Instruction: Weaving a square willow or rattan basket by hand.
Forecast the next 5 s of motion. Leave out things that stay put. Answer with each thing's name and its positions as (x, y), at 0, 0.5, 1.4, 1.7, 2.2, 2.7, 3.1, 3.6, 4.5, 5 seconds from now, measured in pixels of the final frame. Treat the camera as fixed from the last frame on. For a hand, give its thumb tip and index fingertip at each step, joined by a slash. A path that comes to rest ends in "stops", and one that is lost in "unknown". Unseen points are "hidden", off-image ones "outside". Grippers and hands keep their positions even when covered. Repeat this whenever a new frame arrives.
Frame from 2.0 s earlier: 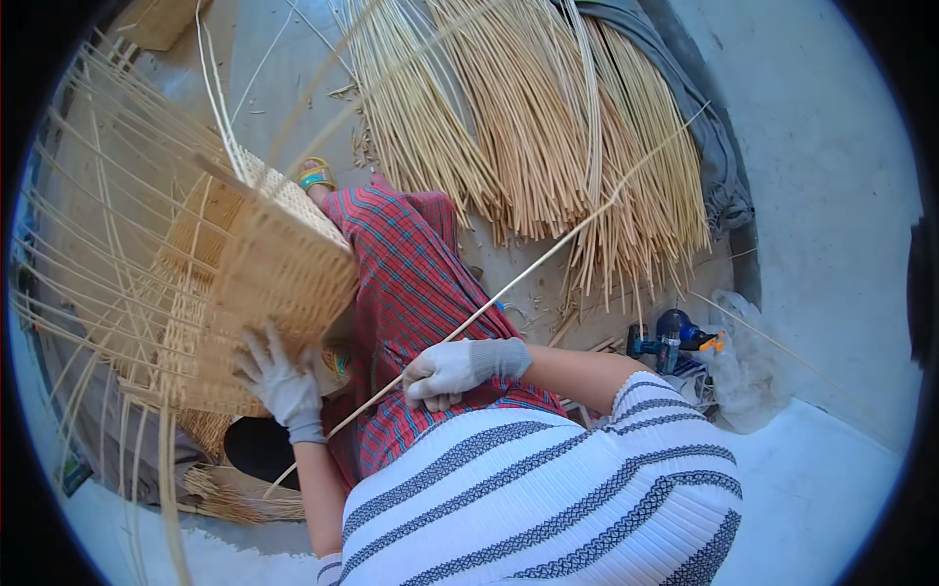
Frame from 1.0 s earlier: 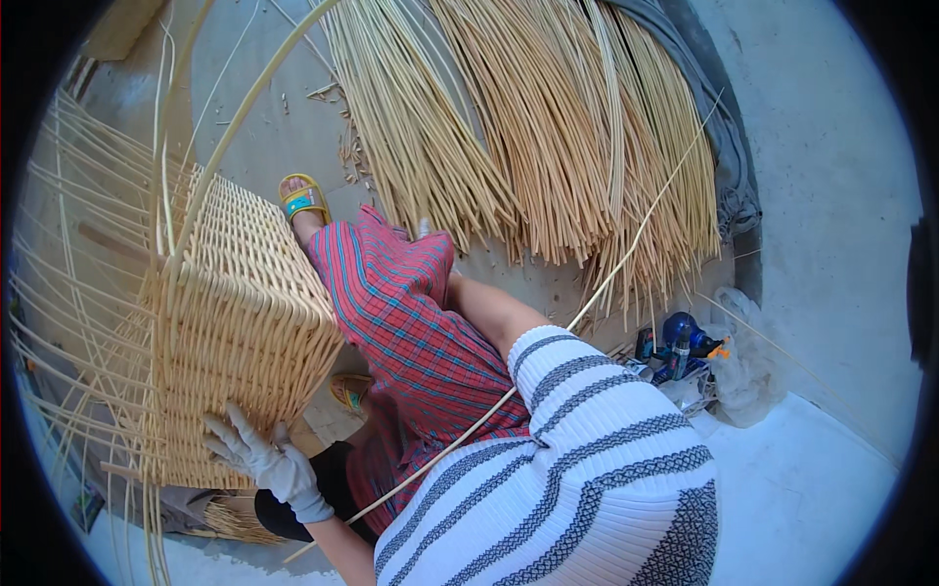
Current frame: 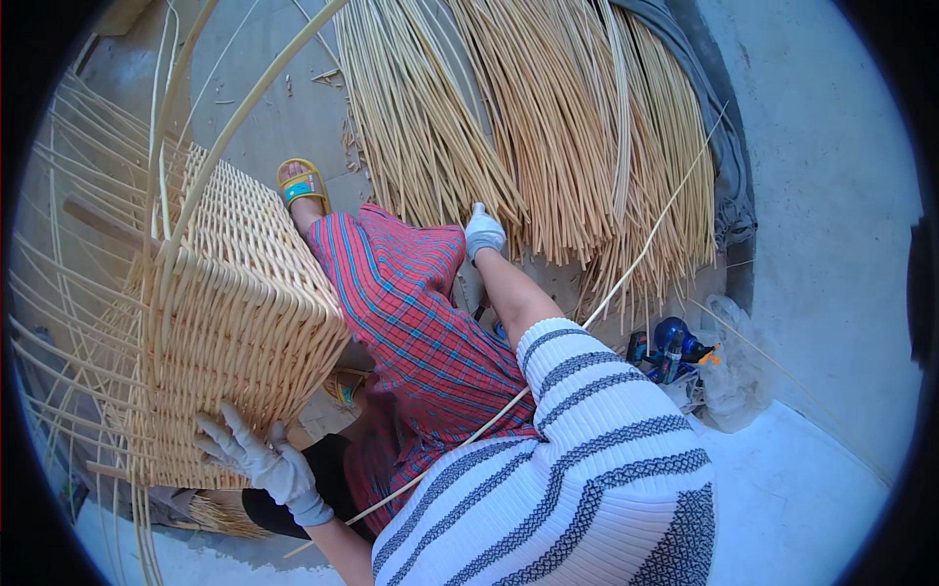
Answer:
unfinished square wicker basket: (235, 325) (235, 326) (236, 324) (233, 323) (228, 320) (217, 336) (206, 347) (206, 347) (234, 361) (240, 330)
long pale willow strand: hidden hidden hidden (421, 118) (438, 109) (428, 70) (404, 203) (546, 463) (334, 206) (331, 213)
long pale willow strand: hidden hidden hidden hidden (451, 110) (438, 75) (378, 179) (549, 364) (407, 380) (447, 385)
right hand: (477, 218)/(478, 213) (475, 214)/(481, 197) (476, 199)/(476, 173) (463, 198)/(471, 196) (489, 230)/(495, 220) (492, 249)/(495, 249) (445, 479)/(430, 468) (422, 535)/(389, 534) (271, 364)/(270, 346) (259, 333)/(266, 316)

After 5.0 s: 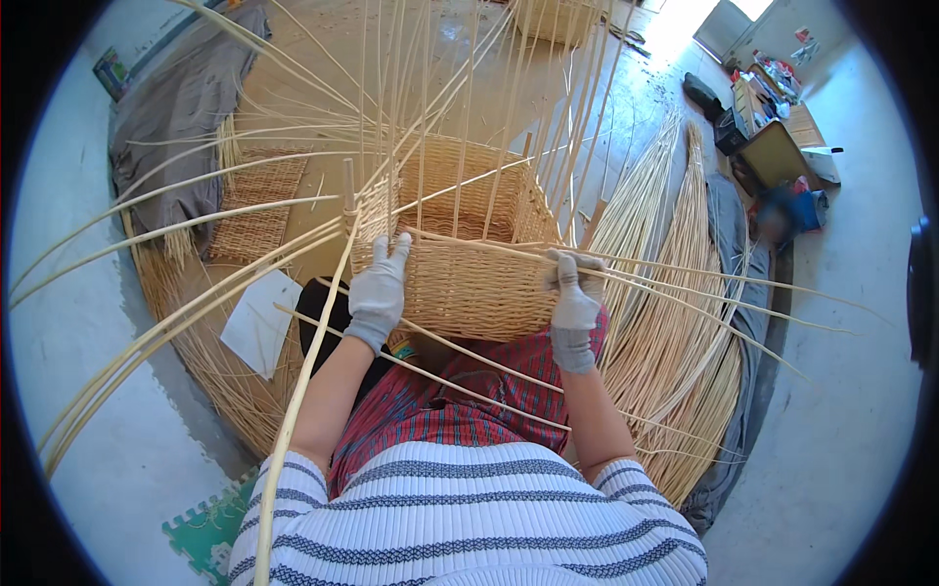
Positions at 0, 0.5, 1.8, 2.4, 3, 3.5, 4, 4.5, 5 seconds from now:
long pale willow strand: (638, 264) (635, 263) (687, 270) (538, 107) (620, 203) (691, 275) (651, 211) hidden hidden
long pale willow strand: (528, 378) (528, 378) (528, 378) (528, 378) (528, 378) (528, 378) (528, 378) (561, 303) (589, 283)
left hand: (397, 277)/(403, 236) (432, 279)/(427, 252) (498, 234)/(491, 245) (493, 223)/(486, 244) (501, 232)/(493, 242) (510, 193)/(502, 177) (555, 240)/(548, 238) (391, 311)/(395, 306) (342, 244)/(335, 241)
right hand: (567, 257)/(571, 258) (552, 243)/(547, 244) (569, 235)/(577, 223) (531, 167)/(545, 129) (605, 216)/(615, 196) (635, 244)/(637, 244) (611, 201)/(635, 193) (522, 349)/(528, 335) (521, 254)/(532, 255)

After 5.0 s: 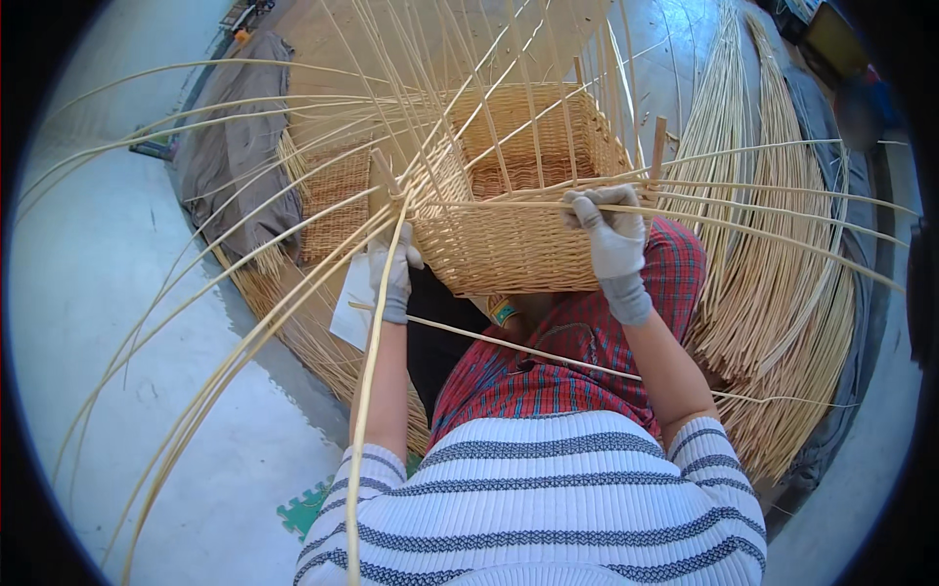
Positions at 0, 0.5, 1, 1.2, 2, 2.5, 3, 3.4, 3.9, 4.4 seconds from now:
unfinished square wicker basket: (521, 198) (527, 196) (526, 193) (526, 194) (528, 196) (534, 189) (531, 193) (541, 196) stops
long willow strand with kinked tip: (572, 360) (572, 360) (572, 360) (572, 360) (572, 360) (572, 360) (572, 360) (572, 360) (572, 360) (599, 295)
long pale willow strand: (675, 215) (669, 209) (664, 157) (662, 163) (671, 144) (692, 126) (753, 174) (784, 200) (767, 171) hidden
left hand: (405, 226)/(399, 224) (409, 224)/(393, 216) (431, 232)/(425, 224) (461, 201)/(463, 207) (477, 185)/(465, 204) (528, 174)/(530, 186) (537, 159)/(533, 173) (557, 155)/(545, 134) (600, 169)/(593, 178) (452, 304)/(461, 288)
right hand: (583, 198)/(597, 197) (557, 208)/(570, 209) (559, 184)/(568, 186) (565, 186)/(574, 187) (586, 184)/(581, 179) (588, 149)/(599, 136) (635, 177)/(621, 180) (696, 176)/(704, 172) (686, 171)/(683, 159) (574, 318)/(571, 306)

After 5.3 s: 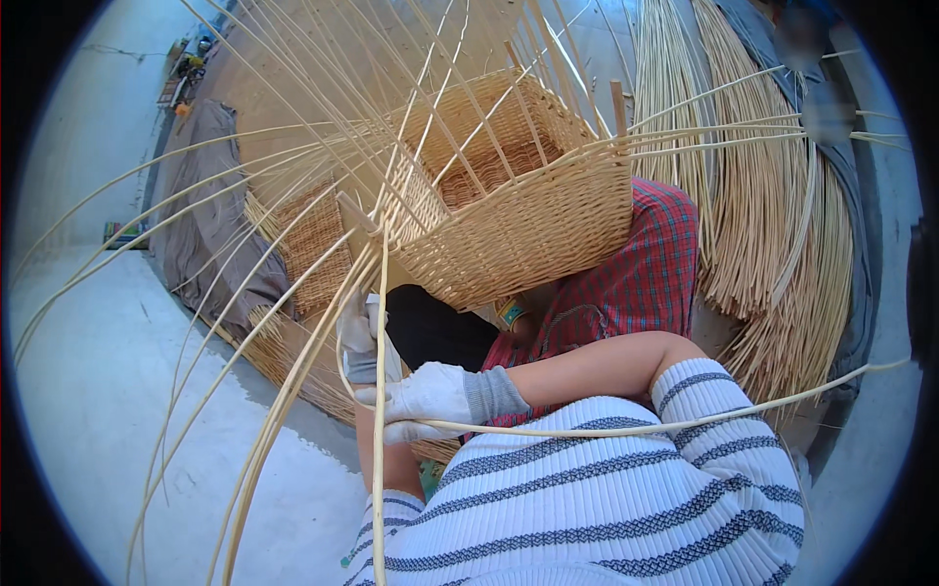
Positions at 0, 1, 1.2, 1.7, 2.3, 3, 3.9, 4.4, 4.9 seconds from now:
long willow strand with kinked tip: (572, 432) (518, 499) (432, 550) (457, 521) (582, 437) (626, 419) (587, 164) (571, 134) (338, 113)
left hand: (355, 295)/(371, 303) (350, 287)/(349, 261) (356, 282)/(357, 258) (388, 264)/(393, 262) (407, 261)/(405, 254) (416, 265)/(407, 230) (427, 261)/(399, 235) (429, 257)/(398, 234) (425, 253)/(397, 233)
right hand: (396, 434)/(396, 425) (406, 259)/(416, 246) (408, 250)/(417, 241) (392, 373)/(363, 363) (404, 392)/(406, 372) (430, 347)/(429, 344) (463, 237)/(482, 219) (441, 239)/(460, 213) (371, 165)/(346, 121)

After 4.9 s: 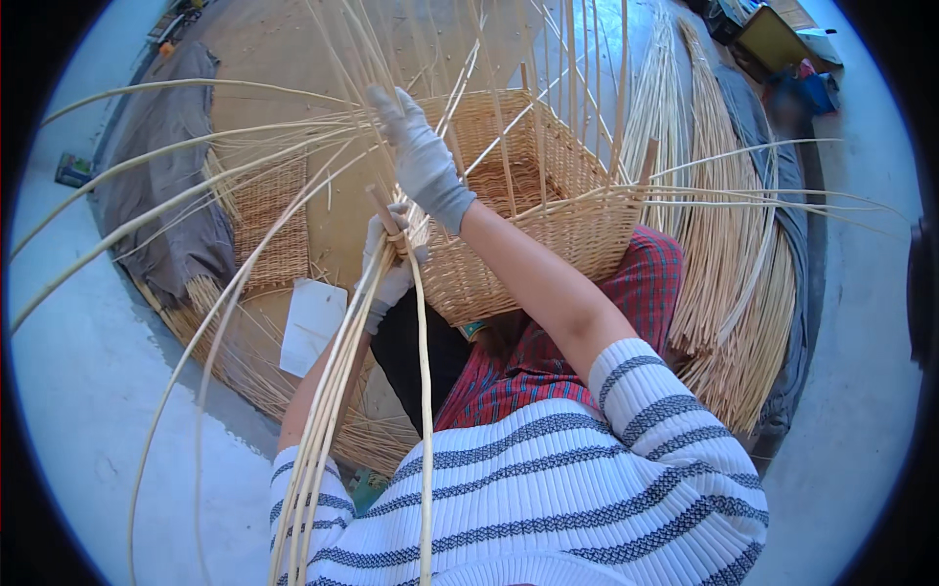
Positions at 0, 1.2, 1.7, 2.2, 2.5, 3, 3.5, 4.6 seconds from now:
long willow strand with kinked tip: (374, 81) (522, 90) (767, 168) (631, 106) (759, 222) (699, 125) (740, 215) hidden
left hand: (425, 251)/(401, 224) (479, 212)/(478, 223) (489, 202)/(473, 182) (539, 188)/(533, 207) (564, 168)/(558, 168) (609, 182)/(592, 160) (602, 209)/(607, 170) (408, 292)/(390, 265)
right hand: (395, 145)/(389, 91) (517, 140)/(519, 117) (608, 182)/(612, 178) (616, 131)/(630, 95) (690, 198)/(694, 195) (696, 111)/(694, 99) (658, 205)/(654, 180) (505, 187)/(509, 157)

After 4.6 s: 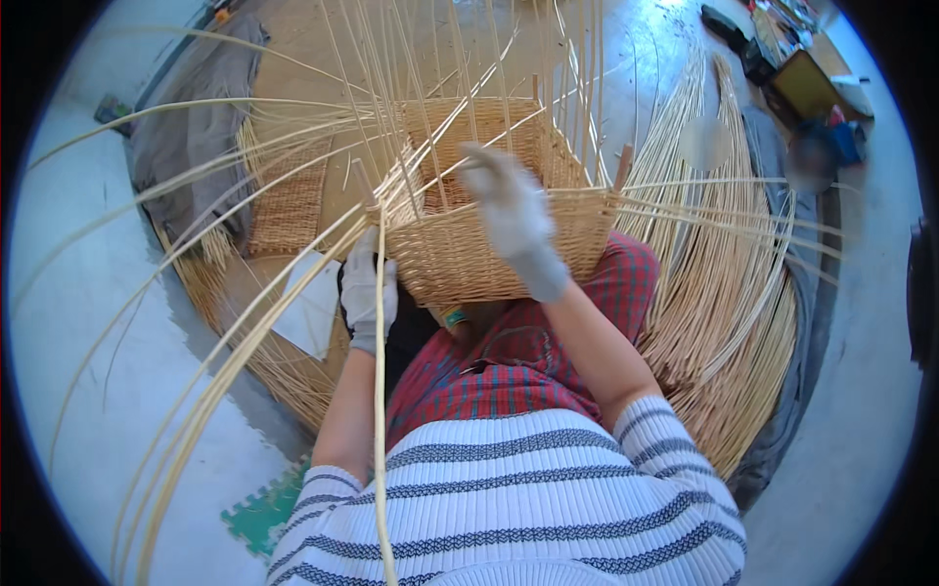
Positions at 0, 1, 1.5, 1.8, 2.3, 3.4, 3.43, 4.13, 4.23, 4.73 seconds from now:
unfinished square wicker basket: (496, 208) (492, 209) (494, 206) (488, 208) (487, 206) (490, 205) (491, 205) (493, 209) (489, 211) (476, 207)
long pale willow strand: hidden (276, 94) (581, 160) (621, 188) (581, 127) (701, 187) (704, 204) (708, 234) (705, 227) hidden
left hand: (387, 263)/(374, 234) (386, 256)/(370, 228) (419, 246)/(406, 208) (433, 218)/(423, 208) (436, 206)/(434, 215) (484, 179)/(480, 184) (480, 172)/(475, 173) (559, 185)/(550, 186) (548, 196)/(542, 184) (359, 264)/(352, 263)
right hand: (477, 171)/(490, 149) (341, 122)/(338, 116) (488, 183)/(478, 191) (508, 204)/(519, 199) (529, 164)/(527, 153) (600, 195)/(602, 184) (601, 200)/(600, 194) (632, 214)/(635, 194) (598, 214)/(605, 185) (389, 338)/(372, 324)

